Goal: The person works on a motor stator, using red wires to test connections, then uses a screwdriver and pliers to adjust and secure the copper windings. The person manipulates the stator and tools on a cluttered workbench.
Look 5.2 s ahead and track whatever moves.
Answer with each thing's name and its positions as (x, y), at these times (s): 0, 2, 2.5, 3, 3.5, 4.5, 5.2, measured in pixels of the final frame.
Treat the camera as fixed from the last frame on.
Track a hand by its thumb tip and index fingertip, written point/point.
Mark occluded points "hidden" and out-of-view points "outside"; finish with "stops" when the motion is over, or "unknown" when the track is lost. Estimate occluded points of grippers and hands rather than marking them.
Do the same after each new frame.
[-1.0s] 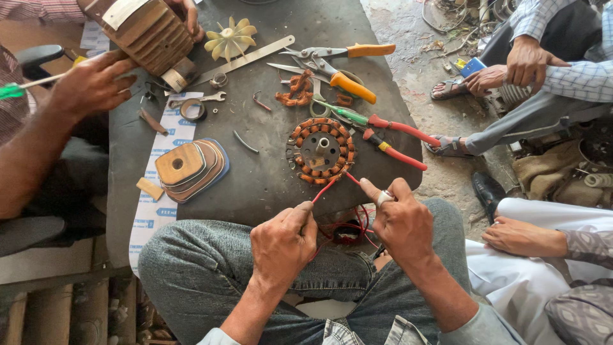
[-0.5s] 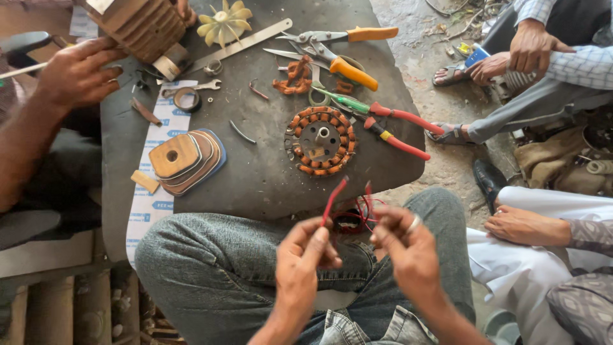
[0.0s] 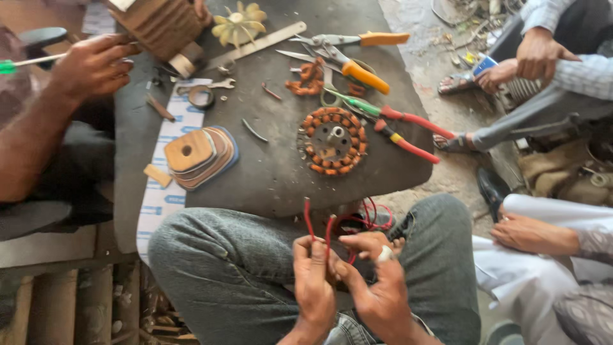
copper-wound motor stator: (331, 141) (331, 141) (328, 141) (308, 160) (298, 161) (312, 157) (313, 163)
pair of red test wires: (326, 235) hidden (316, 298) (335, 265) stops
left hand: (317, 245)/(321, 242) (125, 254)/(101, 242) (323, 130)/(324, 120) (285, 114)/(296, 130) (277, 116)/(295, 132) (308, 139)/(306, 128) (304, 144)/(303, 134)

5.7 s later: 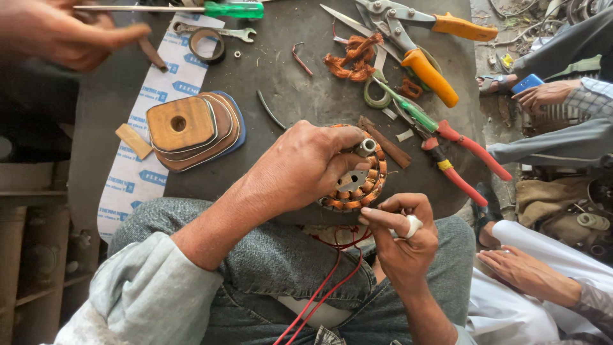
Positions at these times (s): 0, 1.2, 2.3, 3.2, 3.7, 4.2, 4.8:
copper-wound motor stator: (351, 171) (350, 172) (350, 173) (355, 173) (365, 173) (362, 171) (358, 172)
left hand: (366, 163)/(366, 145) (364, 168)/(366, 152) (366, 173)/(368, 155) (359, 190)/(367, 173) stops
right hand: (364, 216)/(367, 209) (384, 196)/(375, 186) (367, 205)/(383, 199) (366, 210)/(375, 205) (386, 201)/(410, 181) (389, 211)/(396, 206) (394, 209)/(400, 206)

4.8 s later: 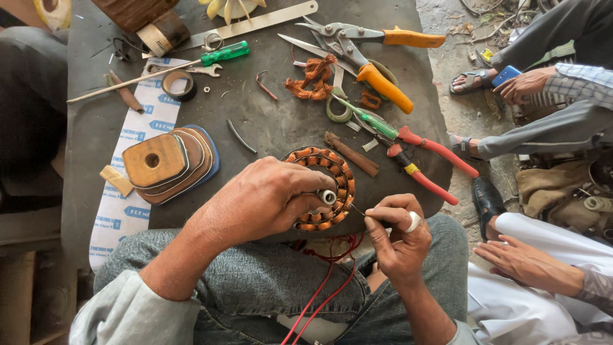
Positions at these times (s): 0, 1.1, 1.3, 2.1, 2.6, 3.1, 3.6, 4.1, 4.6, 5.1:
copper-wound motor stator: (318, 189) (312, 192) (312, 194) (319, 199) (312, 195) (313, 184) (305, 190) stops
left hand: (322, 207)/(329, 187) (321, 206)/(328, 189) (319, 207)/(329, 189) (316, 217)/(327, 197) (317, 203)/(327, 183) (316, 195)/(324, 175) stops
right hand: (367, 217)/(372, 214) (362, 188)/(366, 188) (362, 188)/(366, 186) (491, 280)/(470, 261) (352, 215)/(345, 198) (346, 191)/(344, 184) (369, 229)/(368, 215) (332, 236)/(326, 215) (341, 217)/(331, 206) (326, 213)/(322, 201)

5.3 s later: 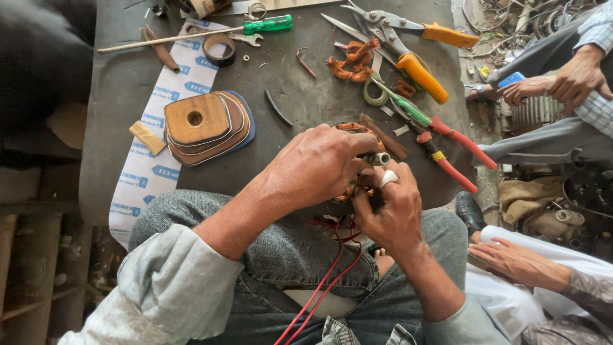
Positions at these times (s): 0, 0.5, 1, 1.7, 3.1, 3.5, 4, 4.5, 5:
copper-wound motor stator: (351, 164) (352, 166) (354, 162) (354, 163) (361, 171) (372, 173) (363, 174) (356, 171) (360, 169)
left hand: (366, 168)/(376, 148) (365, 165)/(376, 147) (369, 167)/(379, 150) (365, 166)/(374, 148) (365, 165)/(372, 148) (369, 163)/(377, 145) (372, 158)/(381, 142) (365, 153)/(362, 137) (358, 146)/(363, 132)
right hand: (361, 188)/(363, 176) (364, 195)/(362, 183) (381, 191)/(376, 175) (360, 193)/(366, 182) (401, 200)/(402, 187) (391, 253)/(393, 241) (371, 257)/(371, 243) (366, 213)/(379, 191) (357, 205)/(362, 207)

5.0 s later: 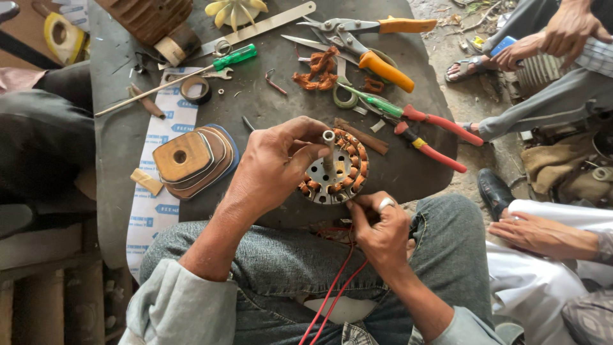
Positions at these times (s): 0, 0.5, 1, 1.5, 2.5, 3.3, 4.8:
copper-wound motor stator: (331, 168) (329, 166) (344, 172) (349, 159) (342, 163) (338, 156) (347, 154)
small green tester screwdriver: (377, 103) (377, 103) (377, 103) (377, 103) (377, 103) (363, 177) (375, 165)
left hand: (323, 147)/(327, 133) (323, 208)/(304, 128) (346, 206)/(308, 114) (335, 165)/(341, 127) (323, 143)/(336, 124) (355, 145)/(330, 127) (366, 163)/(342, 139)
right hand: (351, 202)/(357, 203) (366, 214)/(375, 190) (364, 210)/(386, 165) (352, 183)/(379, 137) (376, 148)/(374, 124) (369, 202)/(367, 173) (394, 197)/(380, 170)

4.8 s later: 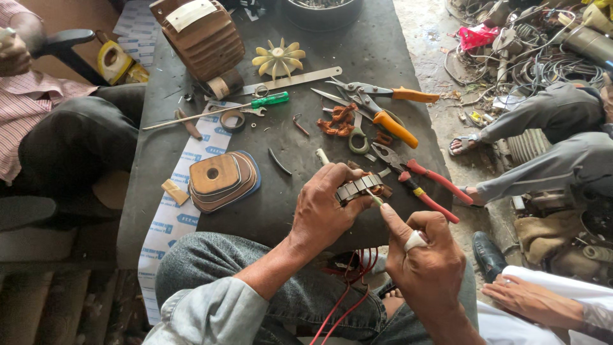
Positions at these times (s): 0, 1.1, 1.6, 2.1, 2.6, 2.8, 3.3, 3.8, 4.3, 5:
copper-wound motor stator: (358, 190) (372, 203) (371, 214) (366, 211) (365, 211) (368, 203) (361, 192) (371, 195) (373, 196) (374, 190)
small green tester screwdriver: (380, 203) (394, 216) (405, 237) (401, 246) (401, 241) (403, 236) (407, 223) (422, 239) (415, 207) (399, 205)
left hand: (373, 200)/(355, 178) (389, 219)/(386, 193) (389, 233)/(387, 211) (387, 233)/(381, 219) (384, 228)/(381, 209) (384, 222)/(376, 197) (366, 186)/(335, 153) (367, 199)/(362, 162) (377, 207)/(364, 178) (370, 189)/(359, 164)
right hand: (394, 233)/(385, 207) (405, 240)/(397, 218) (408, 243)/(407, 231) (405, 246)/(406, 233) (407, 242)/(402, 226) (404, 235)/(398, 216) (407, 243)/(412, 217) (392, 245)/(404, 214) (397, 209)/(400, 179) (394, 210)/(397, 186)

